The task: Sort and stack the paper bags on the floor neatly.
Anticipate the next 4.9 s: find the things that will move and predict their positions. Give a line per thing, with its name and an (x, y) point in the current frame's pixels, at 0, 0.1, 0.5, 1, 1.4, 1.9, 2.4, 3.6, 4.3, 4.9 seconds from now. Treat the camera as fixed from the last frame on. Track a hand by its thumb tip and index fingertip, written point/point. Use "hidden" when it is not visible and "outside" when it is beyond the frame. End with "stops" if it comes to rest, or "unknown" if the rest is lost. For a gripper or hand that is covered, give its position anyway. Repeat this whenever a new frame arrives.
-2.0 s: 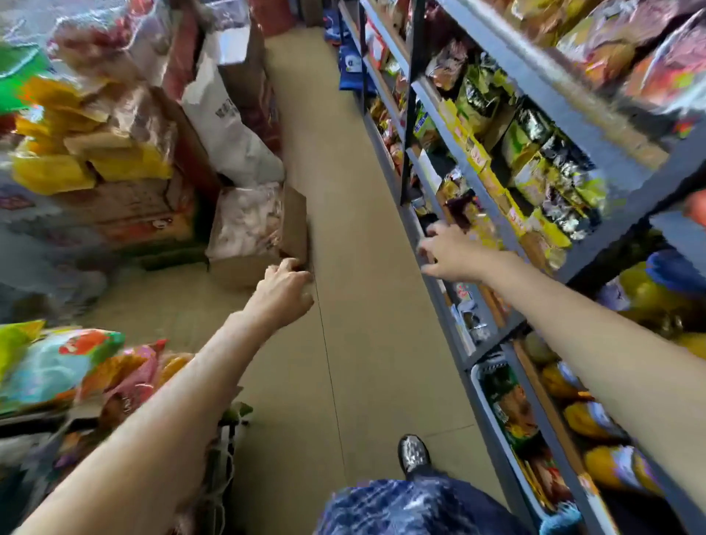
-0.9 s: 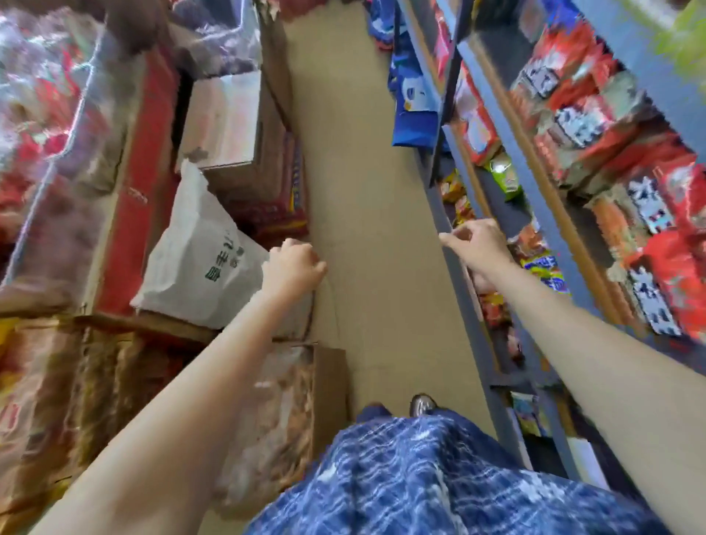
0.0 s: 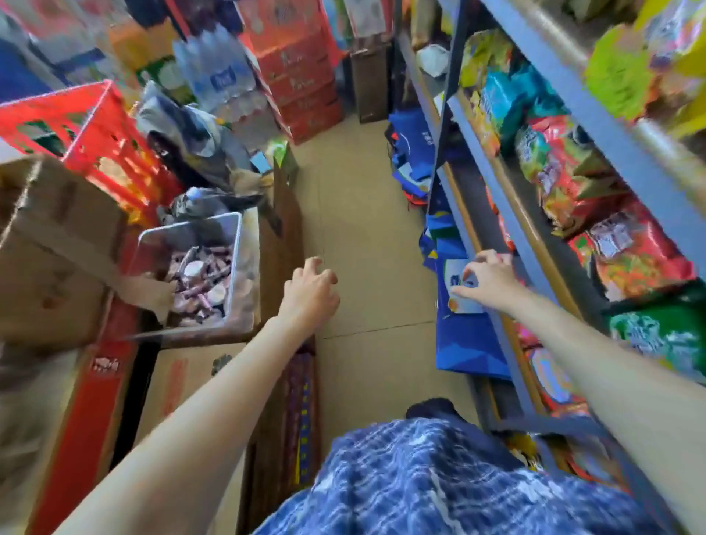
large blue paper bag with white lettering: (415, 138) (415, 138) (415, 138) (415, 138) (415, 138) (415, 138) (415, 138) (393, 131) (354, 118) (355, 170)
left hand: (332, 291)/(331, 277) (319, 247)/(319, 236) (301, 113)/(306, 112) (329, 43)/(334, 46) (327, 23)/(332, 29) (361, 35)/(368, 40) (376, 101)/(385, 102) (381, 125)/(386, 128) (357, 110)/(363, 112) (354, 172)/(360, 178)
right hand: (448, 284)/(461, 280) (429, 230)/(441, 228) (394, 117)/(406, 119) (377, 50)/(384, 56) (374, 31)/(380, 35) (381, 61)/(391, 69) (383, 122)/(395, 124) (383, 147)/(388, 141) (359, 129)/(361, 130) (349, 175)/(358, 181)

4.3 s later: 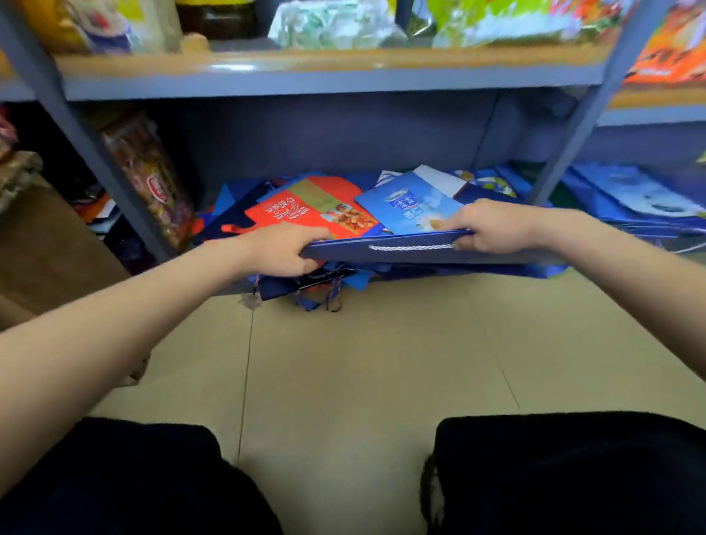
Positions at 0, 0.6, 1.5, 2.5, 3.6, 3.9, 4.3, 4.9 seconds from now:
large blue paper bag with white lettering: (408, 247) (567, 297) (598, 354) (571, 318) stops
light blue almond drink paper bag: (410, 204) (410, 204) (410, 204) (440, 226) (432, 315) (397, 324) (416, 362) (416, 343)
left hand: (316, 261)/(332, 247) (496, 332)/(511, 318) (506, 348)/(505, 342) (429, 272)/(446, 262) (392, 297)/(400, 267) (404, 293)/(425, 276) (366, 344)/(376, 323) (376, 314)/(382, 302)
right hand: (453, 245)/(440, 247) (532, 338)/(526, 323) (482, 394)/(509, 364) (498, 261)/(511, 265) (468, 300)/(498, 269) (439, 300)/(432, 289) (455, 339)/(451, 320) (466, 353)/(464, 340)

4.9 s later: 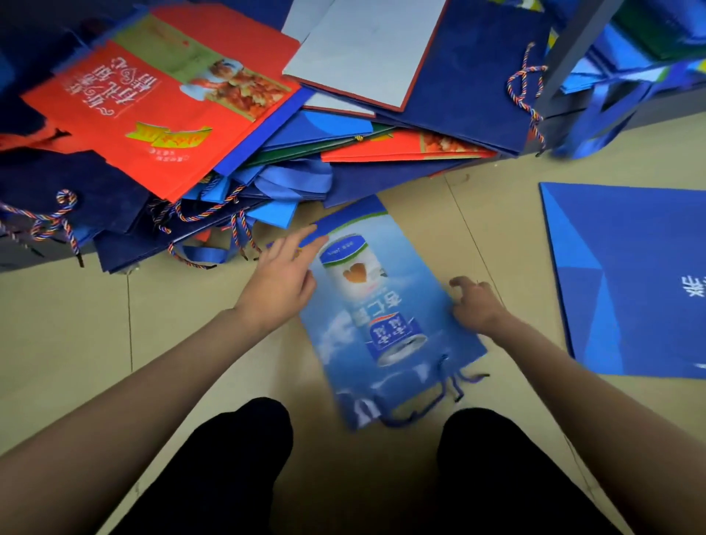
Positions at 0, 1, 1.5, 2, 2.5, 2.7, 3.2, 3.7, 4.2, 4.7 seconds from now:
light blue almond drink paper bag: (381, 309) (280, 328) (295, 319) (312, 315) (226, 308) (226, 308) (226, 308) (226, 308) (226, 308) hidden
red gift bag with gold band: (163, 94) (198, 179) (442, 298) (465, 304) (405, 288) stops
light blue almond drink paper bag: hidden (183, 79) (183, 79) (183, 79) (183, 79) (188, 80) (234, 194) (395, 323) (356, 348) (300, 321)
left hand: (308, 274)/(320, 246) (262, 278)/(283, 238) (301, 293)/(320, 251) (339, 334)/(357, 289) (297, 239)/(314, 210) (233, 183)/(240, 130) (292, 261)/(299, 228) (285, 282)/(299, 249) (328, 325)/(334, 281) (250, 321)/(234, 299)
right hand: (458, 304)/(453, 280) (316, 173)/(340, 110) (506, 256)/(482, 196) (405, 341)/(407, 278) (377, 260)/(381, 227) (346, 196)/(351, 175) (348, 207)/(343, 169) (460, 247)/(452, 208) (406, 266)/(411, 229) (338, 287)/(346, 259)

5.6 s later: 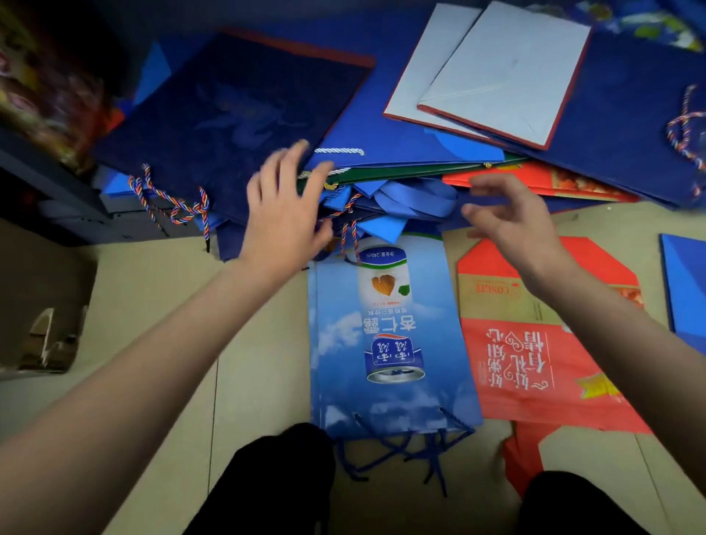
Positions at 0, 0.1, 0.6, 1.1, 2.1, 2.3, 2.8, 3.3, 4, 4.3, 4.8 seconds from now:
navy paper bag with red trim: (237, 121) (238, 123) (335, 189) (422, 265) (201, 343) (197, 341) (171, 377) (135, 390) stops
navy paper bag with red trim: (574, 99) (574, 99) (574, 99) (574, 99) (574, 99) (574, 99) (574, 99) (574, 99) (574, 99) (568, 97) (537, 132)
large blue paper bag with white lettering: (375, 116) (375, 116) (375, 116) (375, 116) (375, 116) (375, 116) (375, 116) (375, 116) (285, 90) (284, 83) (284, 83)
left hand: (312, 223)/(313, 169) (285, 207)/(288, 155) (370, 277)/(379, 241) (348, 290)/(320, 259) (190, 365)/(147, 328) (189, 368)/(152, 324) (191, 369)/(173, 335) (210, 291)/(203, 260) (287, 183)/(297, 155) (297, 207)/(289, 168) (395, 121)/(374, 98)
right hand: (463, 204)/(464, 181) (455, 202)/(460, 182) (430, 245)/(449, 187) (534, 296)/(544, 240) (254, 388)/(227, 336) (248, 386)/(228, 324) (209, 404)/(211, 336) (308, 276)/(301, 235) (462, 171)/(481, 135) (515, 157)/(562, 108) (507, 209)/(484, 169)

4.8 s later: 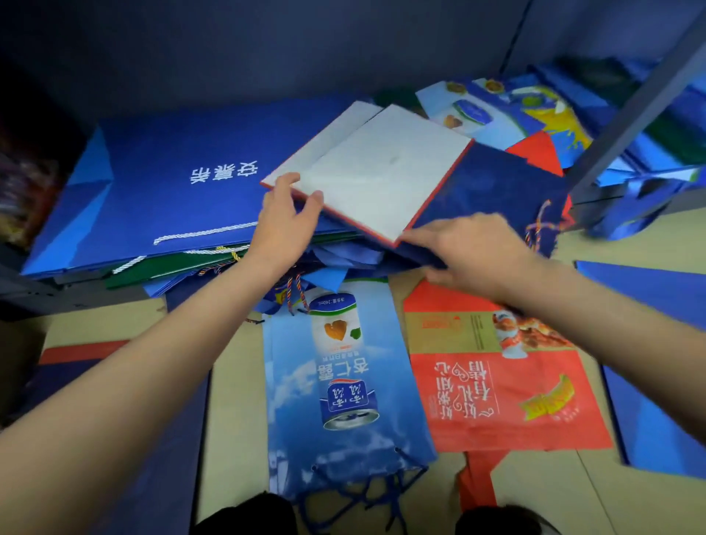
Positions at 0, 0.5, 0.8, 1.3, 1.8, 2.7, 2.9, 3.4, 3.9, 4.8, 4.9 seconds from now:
navy paper bag with red trim: (436, 193) (408, 322) (414, 282) (389, 258) (371, 228) (86, 445) (118, 435) (136, 431) (130, 423) (77, 461) (80, 459)
navy paper bag with red trim: (320, 143) (320, 143) (320, 143) (346, 139) (262, 49) (238, 444) (264, 462) hidden hidden hidden hidden
left hand: (318, 191)/(301, 171) (311, 287)/(293, 235) (285, 258)/(255, 205) (310, 265)/(293, 238) (301, 248)/(287, 248) outside (35, 515)/(2, 515) outside/(31, 532) (83, 518)/(37, 522) (40, 518)/(25, 474) (48, 498)/(35, 457)
right hand: (420, 257)/(398, 225) (461, 265)/(483, 226) (469, 184)/(475, 164) (446, 221)/(479, 182) (434, 159)/(431, 100) (160, 421)/(189, 382) (178, 454)/(214, 391) (202, 430)/(227, 371) (210, 422)/(203, 354) (135, 502)/(147, 442) (154, 462)/(159, 411)

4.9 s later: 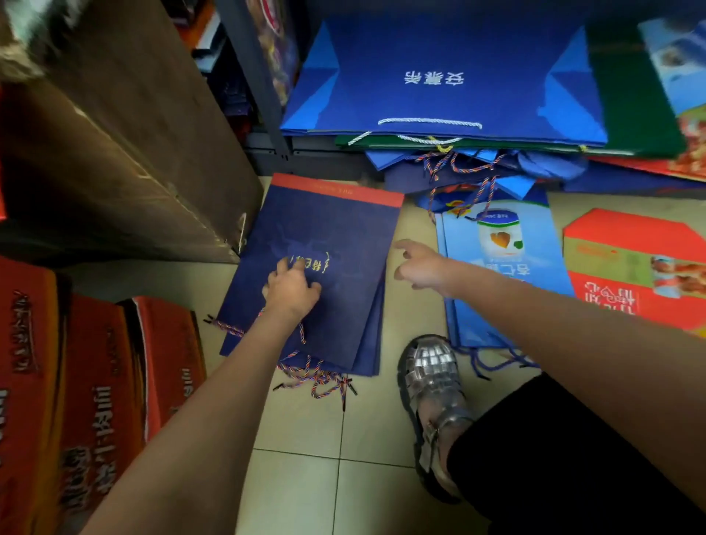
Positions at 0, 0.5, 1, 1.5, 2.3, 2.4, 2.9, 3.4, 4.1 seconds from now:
navy paper bag with red trim: (314, 270) (317, 254) stops
large blue paper bag with white lettering: (439, 79) (455, 73) (464, 80) (660, 167) (633, 201) (633, 202) outside outside outside
left hand: (314, 281)/(299, 256) (488, 164)/(479, 133) (513, 171)/(519, 129) (563, 221)/(593, 160) (506, 205)/(483, 159) (505, 206)/(473, 163) (618, 195)/(593, 130) outside (632, 224)/(667, 194)
right hand: (398, 271)/(391, 245) (586, 158)/(592, 127) (577, 131)/(596, 116) outside (588, 157)/(610, 88) (585, 142)/(597, 83) outside outside outside

